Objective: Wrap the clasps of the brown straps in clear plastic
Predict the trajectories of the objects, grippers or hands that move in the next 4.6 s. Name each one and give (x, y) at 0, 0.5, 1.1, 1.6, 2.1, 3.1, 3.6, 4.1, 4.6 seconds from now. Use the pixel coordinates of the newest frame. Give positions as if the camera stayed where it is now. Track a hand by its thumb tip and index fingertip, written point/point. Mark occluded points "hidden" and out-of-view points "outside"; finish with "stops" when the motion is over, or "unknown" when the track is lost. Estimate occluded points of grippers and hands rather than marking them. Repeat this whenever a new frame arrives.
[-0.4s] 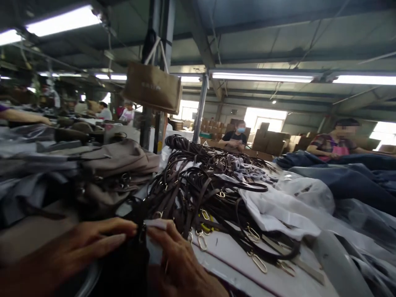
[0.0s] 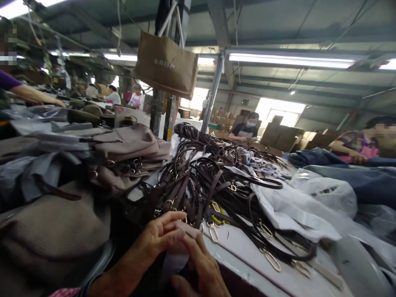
clear plastic sleeve: (178, 254) (177, 225) (193, 221) (185, 224) (183, 221) (184, 217) (178, 208) (181, 199) (169, 208)
brown strap with metal clasps: hidden (201, 211) (235, 165) (224, 165) (221, 163) (216, 179) (219, 165) (198, 176) (207, 184)
left hand: (184, 226)/(188, 215) (190, 210)/(189, 217) (210, 205)/(205, 213) (207, 206)/(197, 212) (205, 204)/(194, 207) (207, 196)/(202, 203) (189, 181)/(191, 192) (197, 167)/(193, 180) (182, 184)/(176, 198)
right hand: (171, 286)/(173, 232) (208, 200)/(210, 200) (241, 147)/(241, 148) (229, 145)/(231, 149) (225, 145)/(227, 149) (216, 176)/(212, 180) (245, 141)/(247, 145) (210, 158)/(206, 159) (237, 159)/(235, 166)

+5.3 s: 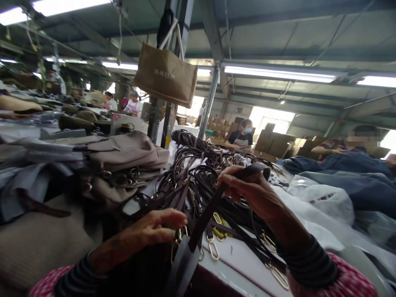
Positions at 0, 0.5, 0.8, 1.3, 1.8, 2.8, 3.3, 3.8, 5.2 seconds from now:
clear plastic sleeve: (183, 266) (185, 260) (192, 209) (184, 187) (193, 179) (163, 161) (159, 171) (173, 194) (225, 183)
brown strap with metal clasps: (210, 208) (212, 197) (215, 164) (206, 164) (221, 146) (196, 156) (197, 154) (205, 149) (229, 177)
left hand: (179, 222)/(189, 214) (185, 237)/(185, 245) (200, 178)/(194, 188) (201, 148)/(189, 161) (211, 148)/(200, 157) (165, 145)/(160, 152) (155, 157)/(154, 164) (183, 165)/(181, 175) (243, 164)/(229, 174)
right hand: (225, 175)/(222, 181) (234, 156)/(230, 161) (235, 119)/(229, 128) (241, 169)/(223, 177) (280, 79)/(263, 83) (232, 145)/(226, 154) (252, 122)/(246, 127) (281, 46)/(288, 38) (273, 125)/(262, 132)

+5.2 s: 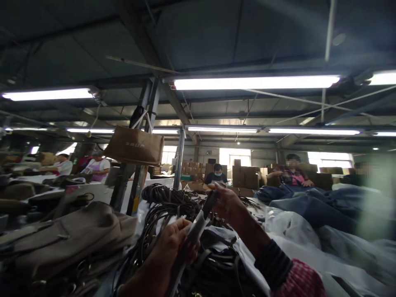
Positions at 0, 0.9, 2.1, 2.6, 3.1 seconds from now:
clear plastic sleeve: (187, 246) (209, 240) hidden outside outside
brown strap with metal clasps: (191, 238) (210, 235) hidden outside outside
left hand: (197, 221)/(191, 233) (224, 213)/(214, 210) unknown
right hand: (213, 181)/(211, 186) (224, 179)/(222, 180) unknown

